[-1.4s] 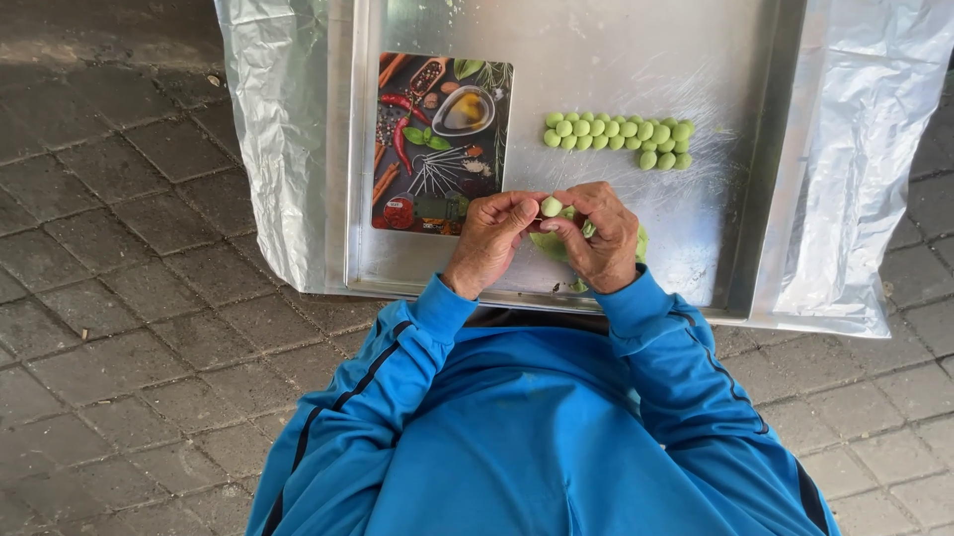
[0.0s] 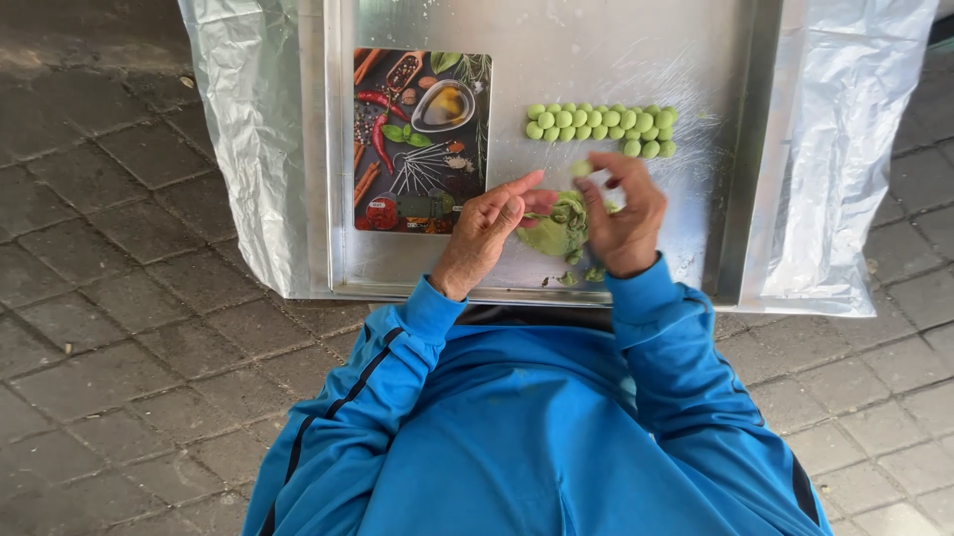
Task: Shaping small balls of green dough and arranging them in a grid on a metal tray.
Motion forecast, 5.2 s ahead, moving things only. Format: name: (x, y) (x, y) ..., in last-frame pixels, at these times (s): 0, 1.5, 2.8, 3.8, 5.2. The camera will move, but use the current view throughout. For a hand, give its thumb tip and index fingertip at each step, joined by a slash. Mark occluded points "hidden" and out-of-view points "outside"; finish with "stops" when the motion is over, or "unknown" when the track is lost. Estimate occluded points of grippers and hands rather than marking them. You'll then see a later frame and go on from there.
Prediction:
small green dough ball: (581, 170) (613, 145) stops
large green dough lump: (559, 229) (559, 229) (584, 218) (574, 221) (570, 219)
left hand: (521, 200)/(541, 167) (546, 230)/(557, 202) (577, 256)/(589, 218) (597, 237)/(585, 221) (612, 234)/(603, 217)
right hand: (578, 176)/(589, 155) (679, 137)/(673, 138) (611, 235)/(612, 204) (615, 217)/(622, 191) (646, 242)/(642, 233)

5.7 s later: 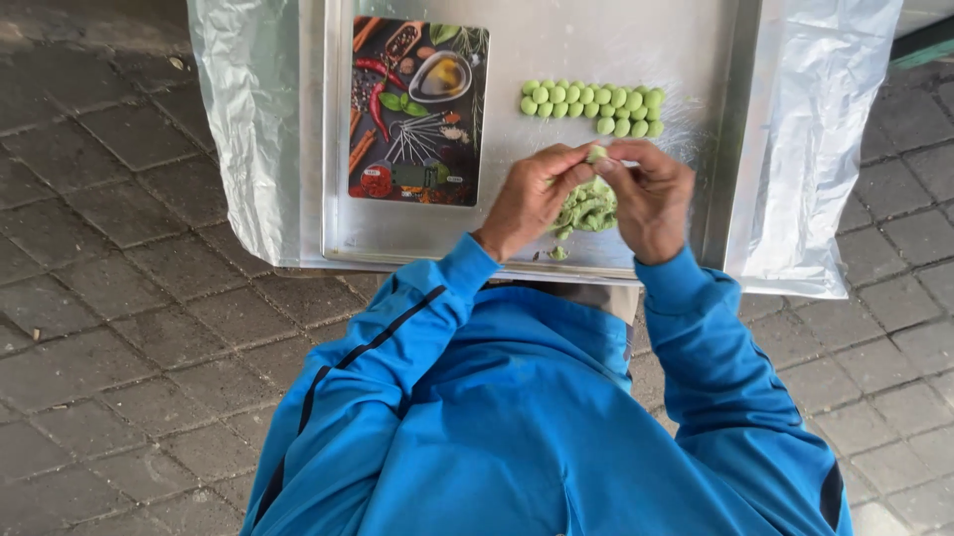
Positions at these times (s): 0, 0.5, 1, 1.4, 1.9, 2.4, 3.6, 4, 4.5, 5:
small green dough piece: (596, 153) (437, 104) (424, 90) (424, 90) (426, 94) (507, 144) hidden (427, 103) stops
left hand: (593, 175)/(602, 144) (434, 102)/(430, 109) (375, 75)/(384, 45) (409, 82)/(413, 65) (448, 115)/(423, 83) (503, 157)/(502, 146) (438, 102)/(433, 92) (340, 67)/(364, 40) (330, 64)/(358, 37) (339, 67)/(364, 43)
right hand: (597, 164)/(602, 151) (545, 130)/(542, 125) (565, 123)/(562, 116) (567, 121)/(566, 115) (572, 121)/(570, 114) (519, 152)/(521, 131) (534, 189)/(516, 177) (540, 170)/(533, 164) (546, 146)/(555, 133) (567, 126)/(568, 117)

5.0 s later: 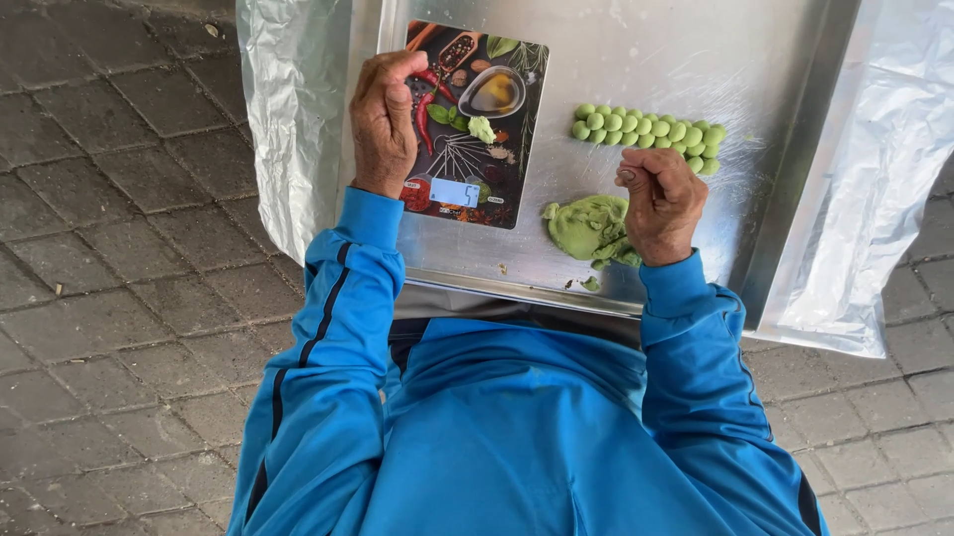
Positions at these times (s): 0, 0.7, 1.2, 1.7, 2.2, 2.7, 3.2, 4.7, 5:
small green dough piece: (481, 130) (577, 185) (601, 193) (596, 182) (602, 182) (614, 208) (614, 188) (596, 187) (600, 185)
left hand: (397, 89)/(423, 59) (575, 183)/(575, 177) (603, 198)/(601, 185) (608, 190)/(606, 177) (606, 175)/(601, 173) (618, 202)/(616, 212) (612, 191)/(614, 174) (604, 183)/(591, 194) (601, 176)/(595, 197)
right hand: (625, 163)/(627, 155) (570, 201)/(583, 178) (600, 193)/(604, 175) (605, 186)/(606, 176) (608, 181)/(620, 156) (621, 207)/(611, 200) (634, 187)/(605, 193) (597, 192)/(602, 179) (604, 187)/(604, 183)

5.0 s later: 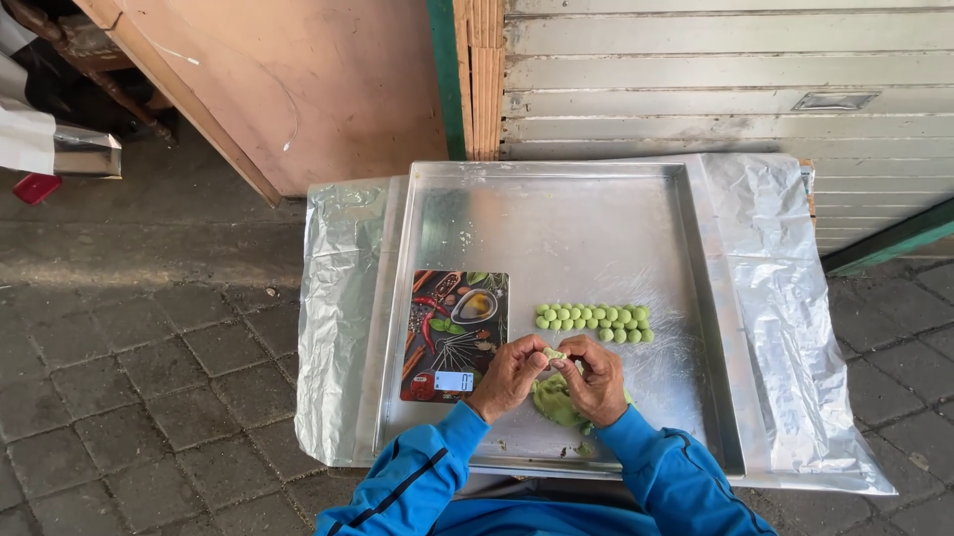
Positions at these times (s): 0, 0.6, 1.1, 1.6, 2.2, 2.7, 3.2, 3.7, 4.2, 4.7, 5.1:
left hand: (551, 348)/(554, 366) (560, 354)/(564, 374) (550, 357)/(553, 376) (557, 358)/(552, 356) (551, 356)/(551, 357) (549, 351)/(550, 361) (558, 361)/(550, 352) (552, 356)/(559, 335) (549, 354)/(549, 345) stops
right hand: (556, 356)/(556, 354) (554, 361)/(556, 351) (557, 363)/(556, 358) (562, 357)/(557, 359) (560, 360)/(561, 349) (568, 356)/(568, 348) (561, 356)/(555, 358) (562, 347)/(555, 329) (559, 350)/(559, 347) stops

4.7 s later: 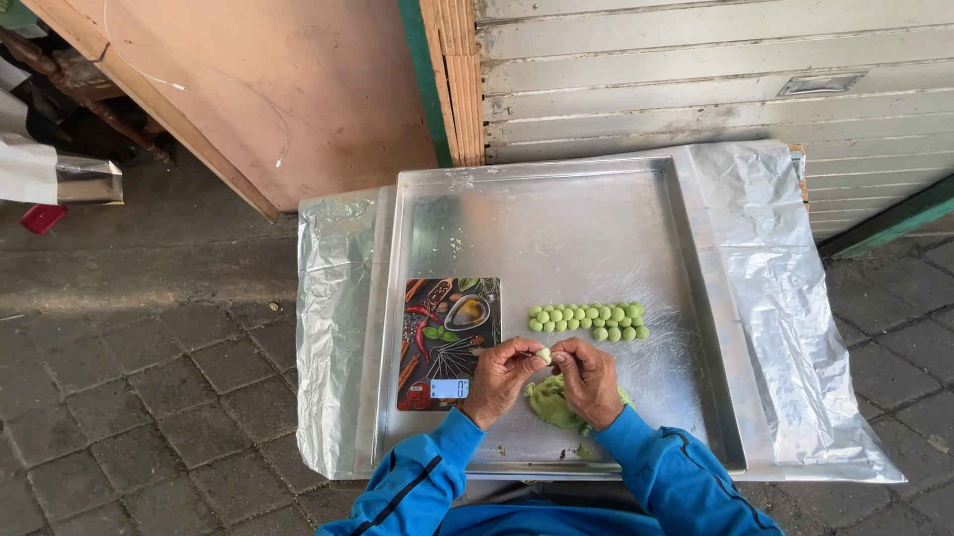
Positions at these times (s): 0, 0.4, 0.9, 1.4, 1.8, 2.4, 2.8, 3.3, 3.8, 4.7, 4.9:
left hand: (546, 358)/(543, 346) (541, 353)/(540, 352) (549, 364)/(553, 357) (537, 359)/(539, 366) (542, 365)/(539, 362) (541, 360)/(538, 357) (548, 361)/(548, 368) (541, 350)/(543, 368) (543, 360)/(539, 363) stops
right hand: (554, 350)/(550, 356) (551, 352)/(548, 352) (552, 358)/(551, 367) (543, 373)/(541, 352) (550, 366)/(548, 365) (540, 366)/(546, 364) (543, 364)/(549, 357) (545, 362)/(538, 353) (544, 365)/(540, 355) (537, 371)/(540, 357) (549, 358)/(548, 360)

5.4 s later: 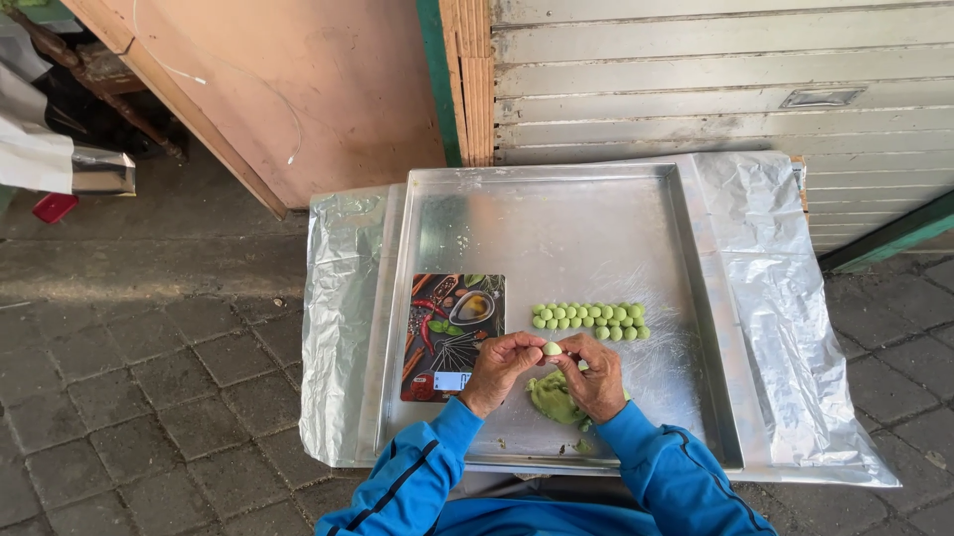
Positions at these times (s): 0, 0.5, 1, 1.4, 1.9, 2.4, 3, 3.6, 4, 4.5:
right hand: (547, 351)/(554, 346) (554, 354)/(552, 345) (567, 344)/(568, 338) (560, 345)/(558, 342) (552, 343)/(546, 347) (560, 347)/(555, 350) (553, 355)/(556, 342) (549, 357)/(549, 342) (556, 349)/(553, 342) (556, 355)/(572, 335)

